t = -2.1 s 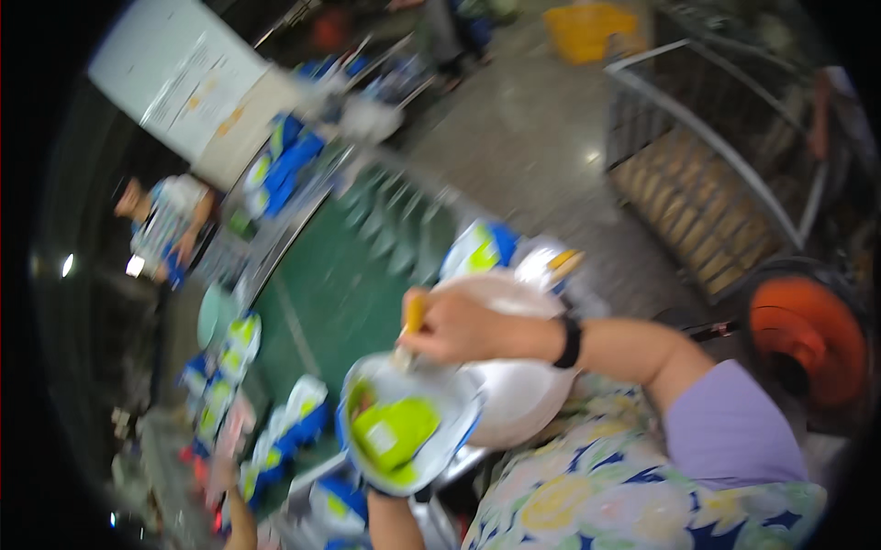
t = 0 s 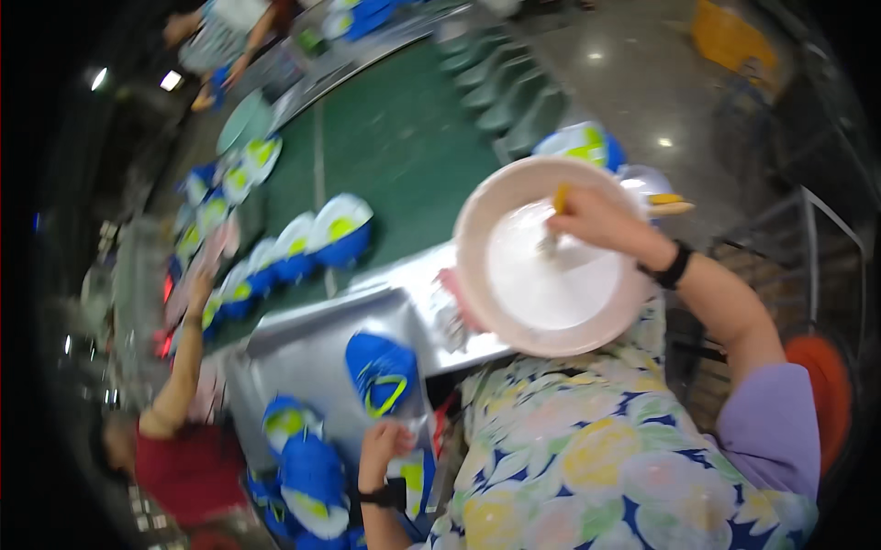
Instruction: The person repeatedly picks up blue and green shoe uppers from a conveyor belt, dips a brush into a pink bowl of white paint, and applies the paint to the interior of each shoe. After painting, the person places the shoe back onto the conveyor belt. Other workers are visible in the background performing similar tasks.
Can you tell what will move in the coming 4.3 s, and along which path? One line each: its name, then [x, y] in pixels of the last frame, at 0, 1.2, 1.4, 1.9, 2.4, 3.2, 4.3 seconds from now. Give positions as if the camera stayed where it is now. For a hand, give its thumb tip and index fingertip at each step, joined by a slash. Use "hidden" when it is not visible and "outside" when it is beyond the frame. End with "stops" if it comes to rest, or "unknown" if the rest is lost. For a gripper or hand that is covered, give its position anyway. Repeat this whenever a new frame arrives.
yellow-handled brush: [555, 220] [562, 166] [566, 188] [559, 187] [546, 234] [498, 253] [542, 251]
blue and green shoe upper: [381, 371] [451, 246] [452, 226] [418, 208] [440, 319] [422, 331] [358, 266]
left hand: [393, 427]/[404, 433] [398, 245]/[408, 224] [417, 234]/[427, 215] [420, 226]/[432, 208] [408, 282]/[431, 257] [364, 300]/[396, 268] [342, 283]/[344, 263]
right hand: [539, 238]/[544, 231] [557, 174]/[568, 165] [562, 184]/[570, 190] [542, 202]/[551, 212] [545, 254]/[549, 227] [497, 268]/[510, 243] [539, 248]/[544, 238]

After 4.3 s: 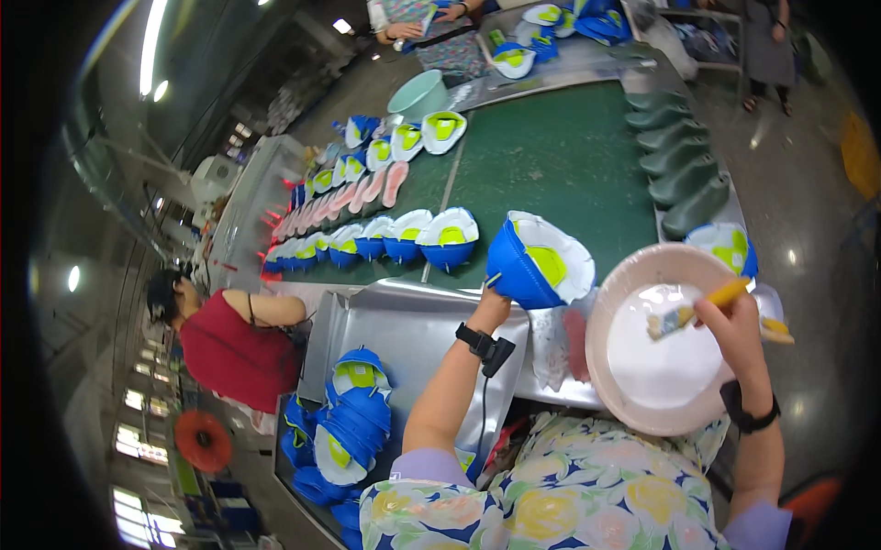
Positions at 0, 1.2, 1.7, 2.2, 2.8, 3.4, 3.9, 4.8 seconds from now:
yellow-handled brush: [699, 308] [678, 353] [677, 354] [652, 311] [704, 293] [706, 286] [699, 307] [694, 285]
blue and green shoe upper: [540, 261] [488, 238] stops
blue and green shoe upper: [358, 374] [367, 374] [468, 334] [495, 354] [535, 321] [589, 280] [595, 271] [615, 338]
left hand: [518, 269]/[525, 253] [396, 370]/[397, 362] [479, 378]/[478, 371] [481, 378]/[504, 363] [514, 303]/[526, 274] [586, 275]/[580, 244] [580, 265]/[577, 234] [596, 301]/[615, 290]
right hand: [699, 305]/[702, 299] [679, 354]/[685, 350] [676, 355]/[682, 348] [645, 312]/[654, 314] [700, 301]/[709, 286] [706, 284]/[707, 288] [697, 307]/[696, 304] [689, 292]/[698, 276]

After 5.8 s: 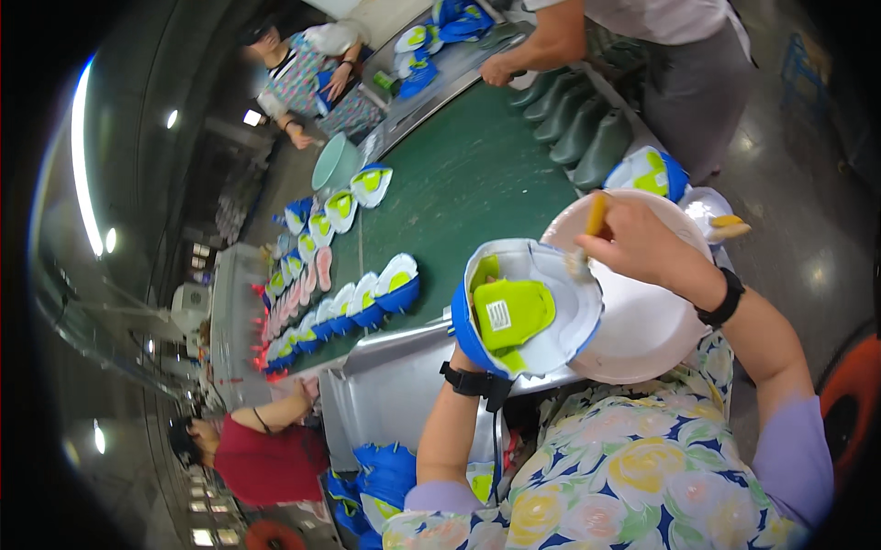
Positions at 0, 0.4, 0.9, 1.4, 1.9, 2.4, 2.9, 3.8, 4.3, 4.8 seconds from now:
yellow-handled brush: [588, 234] [641, 263] [652, 269] [630, 296] [631, 289] [593, 310] [605, 222] [623, 248] [558, 274] [605, 241]
blue and green shoe upper: [524, 308] [448, 271] [416, 278] stops
blue and green shoe upper: hidden [394, 466] [394, 466] [409, 479] [463, 382] [449, 376] [524, 311] [506, 266] [568, 337] [557, 312]
left hand: [472, 284]/[500, 266] [443, 283]/[438, 270] [406, 312]/[382, 304] [423, 456]/[416, 451] [469, 403]/[448, 384] [440, 372]/[435, 350] [469, 285]/[496, 263] [449, 261]/[463, 245] [531, 290]/[563, 282] [502, 282]/[528, 267]
right hand: [580, 240]/[599, 228] [638, 259]/[645, 253] [652, 259]/[656, 256] [631, 293]/[636, 283] [630, 290]/[637, 282] [598, 330]/[599, 312] [605, 238]/[612, 218] [617, 255]/[621, 245] [558, 292]/[567, 274] [603, 247]/[608, 230]

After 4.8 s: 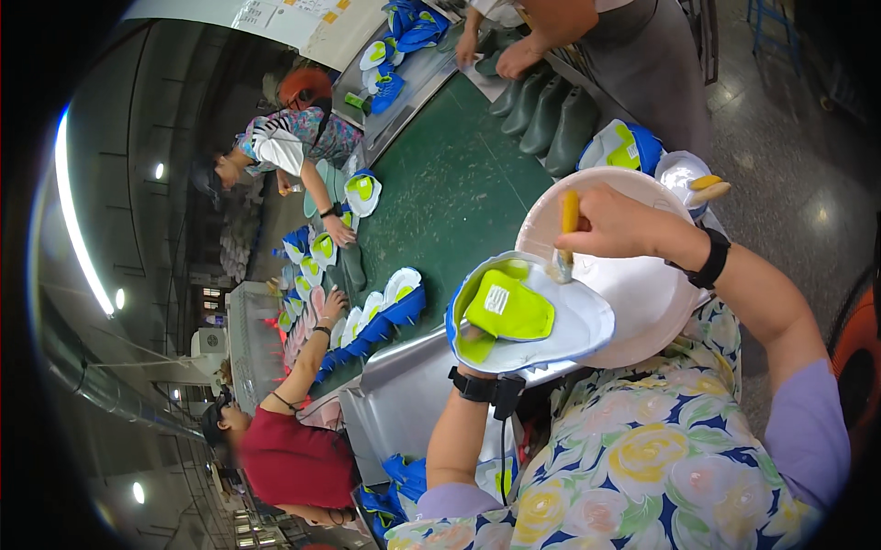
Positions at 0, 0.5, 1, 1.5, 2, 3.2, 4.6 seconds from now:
yellow-handled brush: [566, 235] [588, 275] [576, 240] [612, 237] [616, 240] [599, 237] [583, 229]
blue and green shoe upper: [529, 313] [509, 313] [503, 305] [425, 268] [412, 290] stops
blue and green shoe upper: hidden hidden [427, 476] [427, 476] [427, 476] [479, 378] [504, 246]
left hand: [476, 290]/[502, 271] [454, 290]/[475, 267] [462, 299]/[475, 273] [425, 285]/[421, 277] [395, 359]/[370, 358] [487, 394]/[484, 368] [469, 262]/[467, 250]
right hand: [564, 241]/[568, 223] [602, 279]/[592, 274] [569, 242]/[586, 234] [611, 232]/[618, 229] [613, 229]/[618, 229] [598, 246]/[603, 234] [574, 226]/[582, 223]

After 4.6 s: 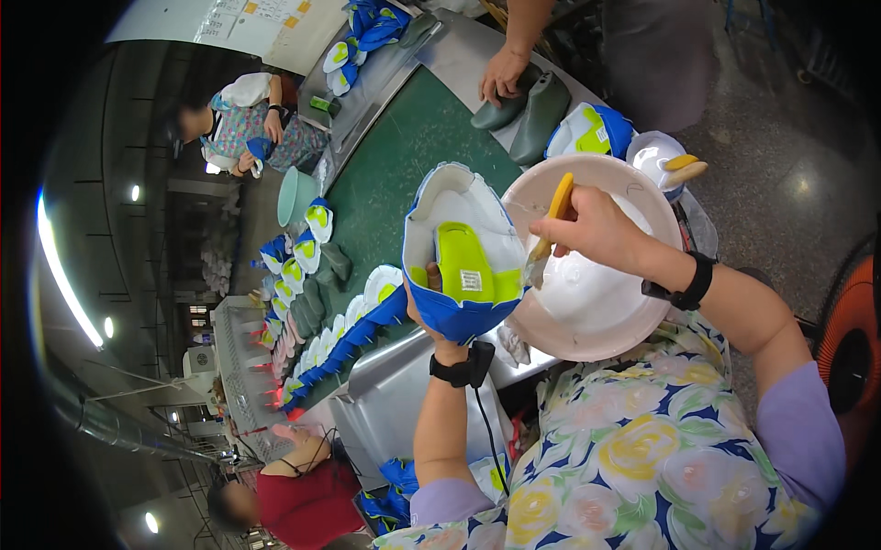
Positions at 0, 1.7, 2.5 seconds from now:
yellow-handled brush: [548, 228] [537, 247] [566, 223]
blue and green shoe upper: [464, 253] [516, 304] [472, 289]
left hand: [431, 270]/[428, 257] [456, 278]/[481, 256] [438, 283]/[452, 262]
right hand: [537, 227]/[547, 221] [547, 251]/[534, 244] [568, 229]/[578, 221]

